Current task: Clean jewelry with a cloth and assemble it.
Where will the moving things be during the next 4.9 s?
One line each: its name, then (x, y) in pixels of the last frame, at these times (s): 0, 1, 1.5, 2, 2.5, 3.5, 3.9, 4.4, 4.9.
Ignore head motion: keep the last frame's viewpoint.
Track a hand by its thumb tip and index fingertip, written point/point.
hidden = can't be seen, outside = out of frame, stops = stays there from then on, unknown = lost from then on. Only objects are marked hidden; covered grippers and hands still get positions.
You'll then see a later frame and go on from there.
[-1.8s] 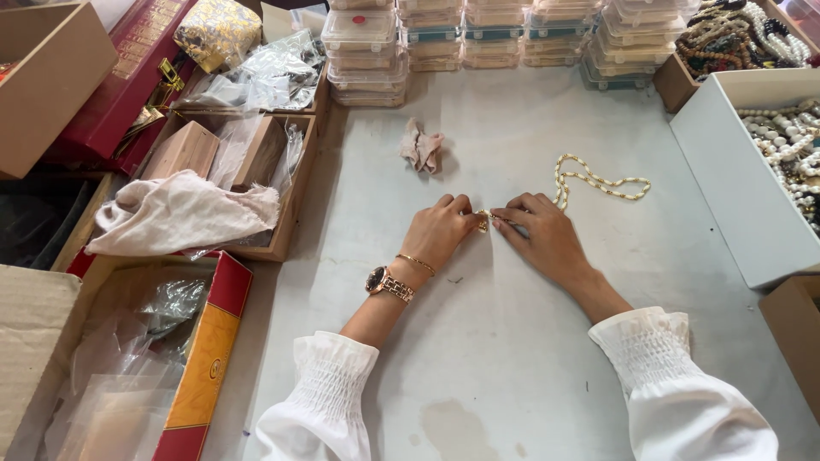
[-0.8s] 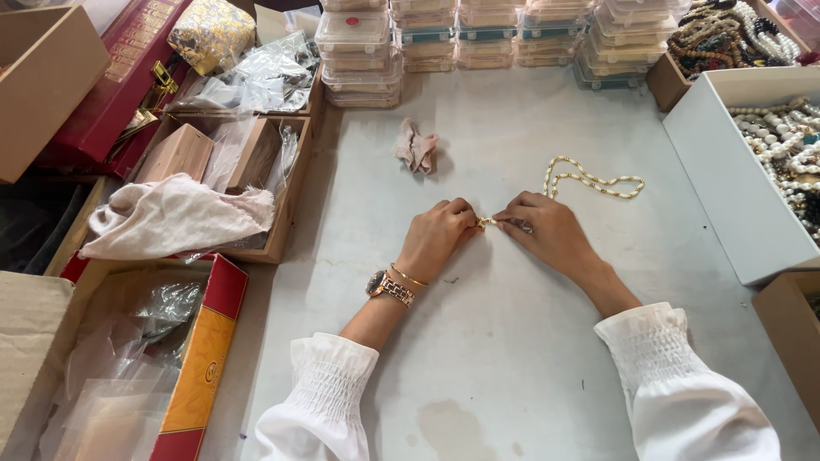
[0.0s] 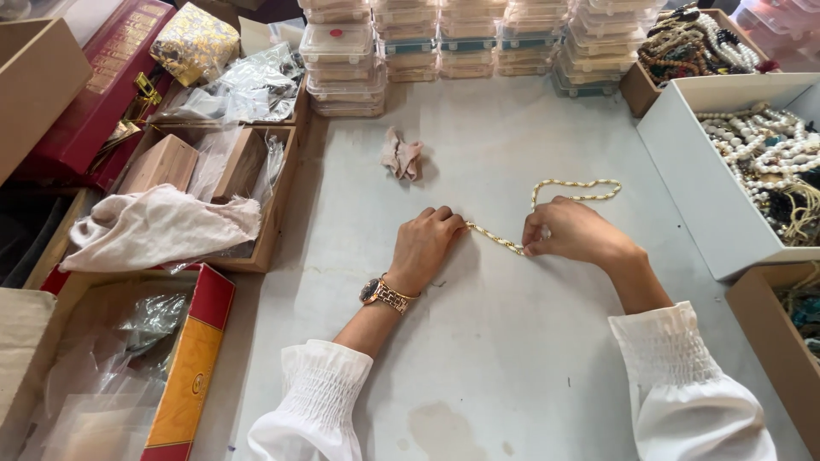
gold and white beaded necklace: (533, 207) (438, 287) (432, 291) (436, 300) (442, 274) (440, 250) (477, 210) (460, 212) (466, 212)
left hand: (463, 228)/(458, 228) (468, 221)/(462, 205) (448, 271)/(436, 246) (418, 240)/(422, 242) (432, 229)/(432, 226) (427, 211)/(427, 210) (494, 193)/(495, 193) (431, 240)/(421, 216) (438, 246)/(431, 222)
right hand: (527, 254)/(527, 243) (479, 223)/(474, 212) (471, 239)/(464, 229) (472, 238)/(465, 229) stops

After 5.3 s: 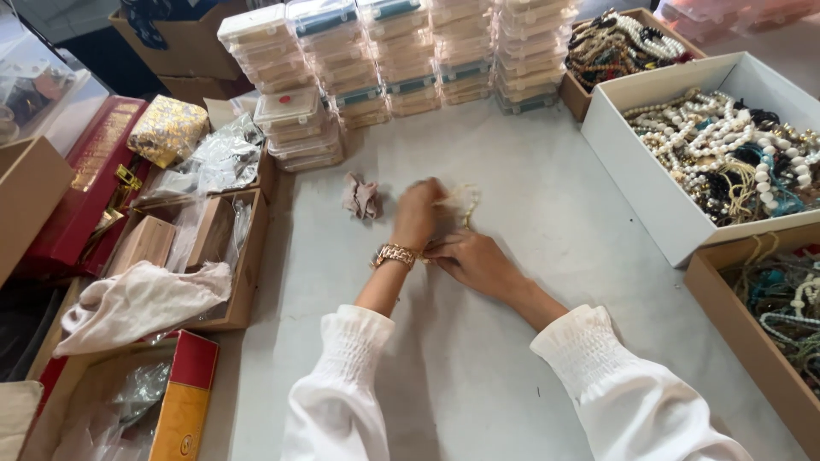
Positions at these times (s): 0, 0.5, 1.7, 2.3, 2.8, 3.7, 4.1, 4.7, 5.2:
gold and white beaded necklace: (464, 215) (456, 229) (470, 238) (464, 301) (464, 296) (460, 283) stops
left hand: (443, 209)/(441, 198) (412, 240)/(411, 234) (480, 318)/(438, 245) (477, 325)/(435, 243) (452, 313)/(441, 243) (458, 320)/(448, 284) (407, 292)/(403, 281) (309, 242)/(296, 216) (464, 313)/(441, 265)
right hand: (437, 261)/(427, 256) (438, 251)/(436, 245) (484, 238)/(485, 232) (471, 294)/(475, 300) (454, 248)/(449, 243) (452, 258)/(443, 251) (451, 256)/(444, 250) (450, 258)/(444, 251) (457, 259)/(446, 250)

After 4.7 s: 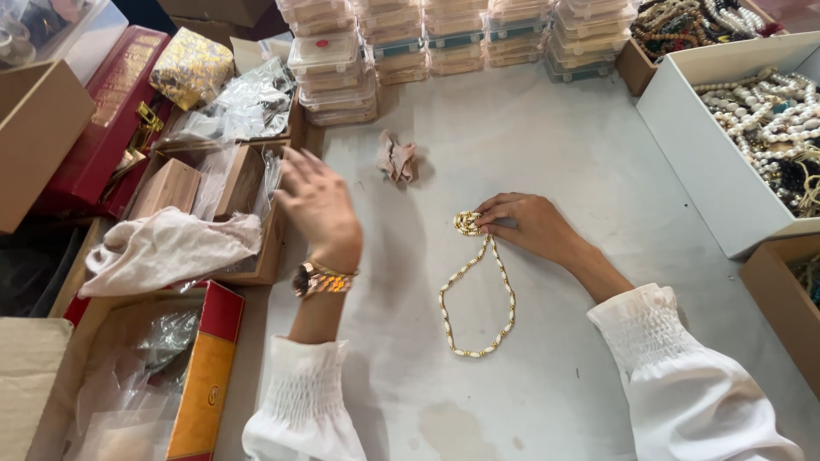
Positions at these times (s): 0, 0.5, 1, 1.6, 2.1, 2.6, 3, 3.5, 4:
gold and white beaded necklace: (480, 255) (486, 256) (475, 248) (460, 233) (460, 225) (463, 226) (459, 221) (469, 221) (462, 213)
left hand: (335, 199)/(324, 171) (490, 289)/(472, 237) (506, 309)/(505, 275) (431, 246)/(423, 224) (436, 220)/(428, 218) (436, 213)/(428, 208) (445, 216)/(456, 203) (453, 209)/(454, 202) (501, 269)/(488, 213)
right hand: (483, 232)/(477, 223) (490, 233)/(479, 223) (488, 231)/(479, 222) (486, 232)/(479, 223) (484, 232)/(478, 225) (478, 224)/(472, 202) (475, 234)/(465, 219) (494, 226)/(466, 208) (504, 208)/(478, 190)

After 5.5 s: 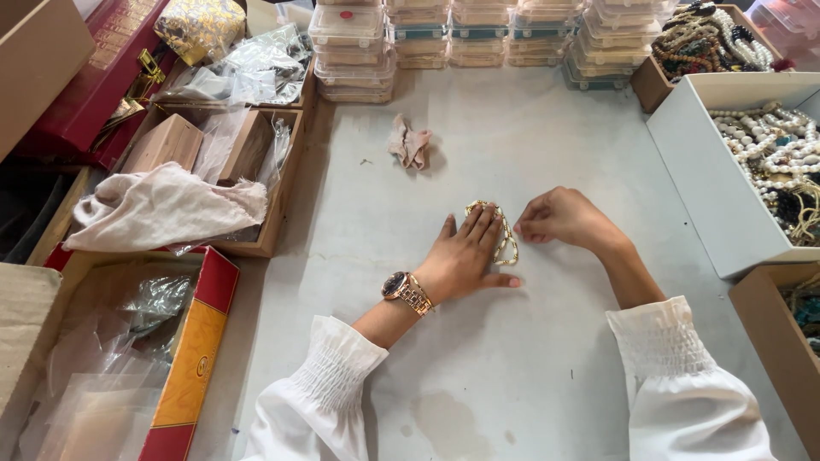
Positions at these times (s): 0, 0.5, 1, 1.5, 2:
left hand: (517, 287)/(495, 213) (510, 269)/(512, 264) (479, 251)/(484, 227) (468, 233)/(466, 198) (475, 229)/(477, 194)
right hand: (519, 226)/(519, 229) (503, 207)/(500, 194) (500, 225)/(486, 211) (492, 238)/(485, 194) (492, 239)/(487, 192)

